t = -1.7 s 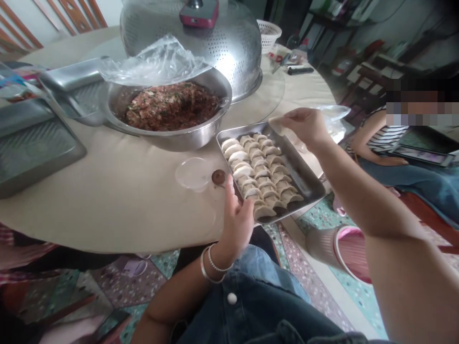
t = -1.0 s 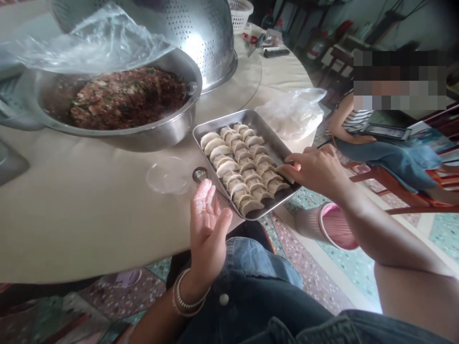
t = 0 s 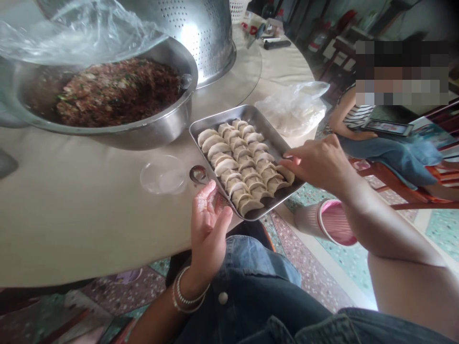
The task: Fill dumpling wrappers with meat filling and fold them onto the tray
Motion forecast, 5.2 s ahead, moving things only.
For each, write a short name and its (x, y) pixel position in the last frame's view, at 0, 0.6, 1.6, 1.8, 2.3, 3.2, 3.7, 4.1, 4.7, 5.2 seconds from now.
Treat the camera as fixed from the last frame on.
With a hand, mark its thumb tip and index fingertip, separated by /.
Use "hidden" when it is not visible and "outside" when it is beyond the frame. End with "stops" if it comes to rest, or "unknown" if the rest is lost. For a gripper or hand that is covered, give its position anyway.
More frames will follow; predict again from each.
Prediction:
right hand: (282, 160)/(288, 161) (234, 156)/(229, 157) (225, 159)/(223, 163) (224, 155)/(223, 158) (241, 149)/(237, 151) (241, 146)/(238, 151) (243, 155)/(239, 155) (242, 163)/(241, 166) (234, 144)/(232, 149) (217, 143)/(215, 146)

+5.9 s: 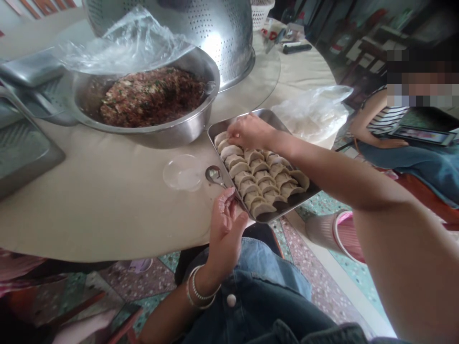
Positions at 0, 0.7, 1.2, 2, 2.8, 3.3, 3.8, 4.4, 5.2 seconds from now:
left hand: (246, 210)/(234, 191) (246, 211)/(236, 191) (247, 210)/(236, 192) (247, 211)/(236, 192) (247, 211)/(235, 192) (247, 212)/(235, 193) (247, 211)/(235, 193) (247, 210)/(235, 193) (221, 217)/(205, 194)
right hand: (231, 140)/(230, 140) (226, 133)/(226, 134) (239, 131)/(241, 127) (246, 135)/(243, 138) (247, 136)/(245, 137) (249, 144)/(245, 149) (259, 125)/(254, 125) (262, 135)/(261, 133) (273, 145)/(270, 141)

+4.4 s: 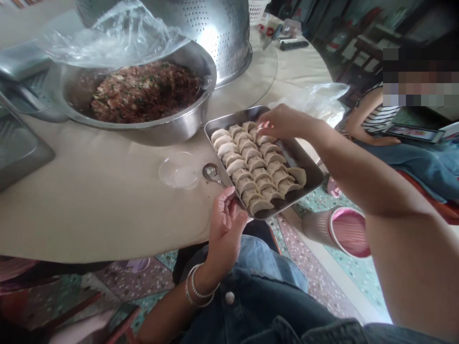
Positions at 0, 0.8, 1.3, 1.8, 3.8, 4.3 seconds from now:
round dumpling wrapper: hidden hidden (191, 216) (185, 228) (141, 218) (138, 219)
long metal filling spoon: (205, 83) (205, 83) (205, 83) (205, 83) (169, 74) (160, 87)
left hand: (245, 208)/(233, 190) (218, 215)/(202, 191) (166, 223)/(157, 208) (182, 215)/(181, 210) (107, 221)/(118, 204) (104, 226)/(113, 207)
right hand: (259, 133)/(258, 131) (270, 142)/(267, 139) (269, 147)/(258, 134) (194, 244)/(179, 237) (157, 66)/(176, 82) (162, 66)/(163, 76)

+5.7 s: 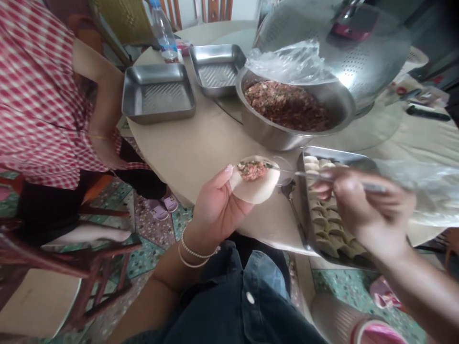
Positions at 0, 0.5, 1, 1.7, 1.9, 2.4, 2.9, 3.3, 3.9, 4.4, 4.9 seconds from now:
round dumpling wrapper: (255, 180) (251, 185) (255, 192) (230, 191) (239, 190) (251, 190) (242, 190) (260, 203) (247, 194) (250, 195) (254, 195)
long metal filling spoon: (316, 176) (308, 194) (334, 110) (334, 128) stops
left hand: (233, 166)/(260, 159) (232, 172)/(258, 167) (234, 175)/(260, 170) (212, 177)/(230, 169) (221, 177)/(240, 170) (229, 173)/(255, 171) (221, 178)/(241, 172) (241, 182)/(271, 180) (226, 178)/(254, 174) (225, 177)/(261, 170) (228, 179)/(260, 172)
right hand: (334, 184)/(326, 174) (350, 235)/(348, 216) (360, 132)/(356, 115) (265, 196)/(264, 163) (278, 208)/(282, 164) (277, 229)/(281, 185) (272, 195)/(271, 173) (272, 229)/(259, 191) (274, 200)/(266, 171) (269, 275)/(255, 227) (293, 245)/(285, 211)

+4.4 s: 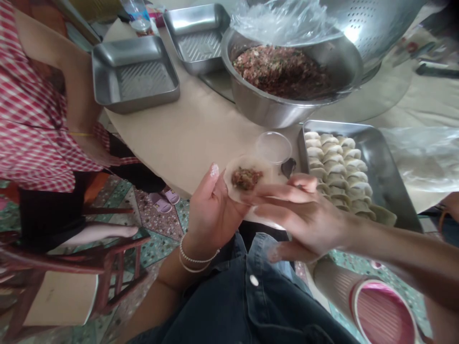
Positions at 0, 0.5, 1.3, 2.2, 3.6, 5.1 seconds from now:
round dumpling wrapper: (247, 180) (252, 179) (261, 196) (263, 199) (275, 191) (262, 196)
left hand: (219, 163)/(257, 152) (222, 164)/(257, 154) (231, 172)/(270, 171) (238, 177)/(275, 178) (245, 186)/(275, 168) (272, 217)/(264, 174)
right hand: (272, 262)/(255, 213) (297, 229)/(287, 193) (296, 230)/(297, 234) (271, 223)/(274, 220) (289, 194)/(292, 194) (273, 197)/(267, 195)

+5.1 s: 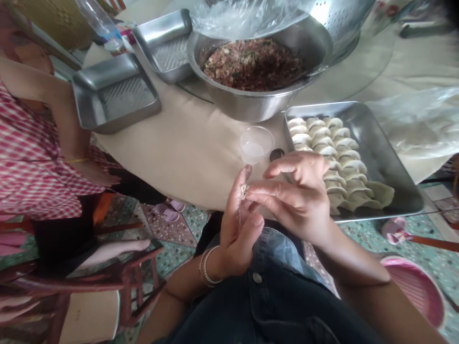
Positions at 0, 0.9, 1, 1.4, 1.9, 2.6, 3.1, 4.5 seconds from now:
round dumpling wrapper: (245, 193) (238, 209) (240, 209) (248, 194) (253, 196) (248, 195) (252, 198) (370, 148)
left hand: (257, 212)/(242, 171) (263, 207)/(268, 187) (267, 207)/(270, 190) (236, 194)/(240, 183) (249, 195)/(254, 194) (237, 190)/(248, 190) (251, 199)/(245, 177) (221, 169)/(253, 161)
right hand: (255, 192)/(249, 191) (246, 217)/(242, 200) (248, 206)/(245, 203) (246, 252)/(257, 172) (243, 255)/(252, 182) (234, 263)/(262, 179) (255, 221)/(261, 184) (388, 151)/(375, 147)

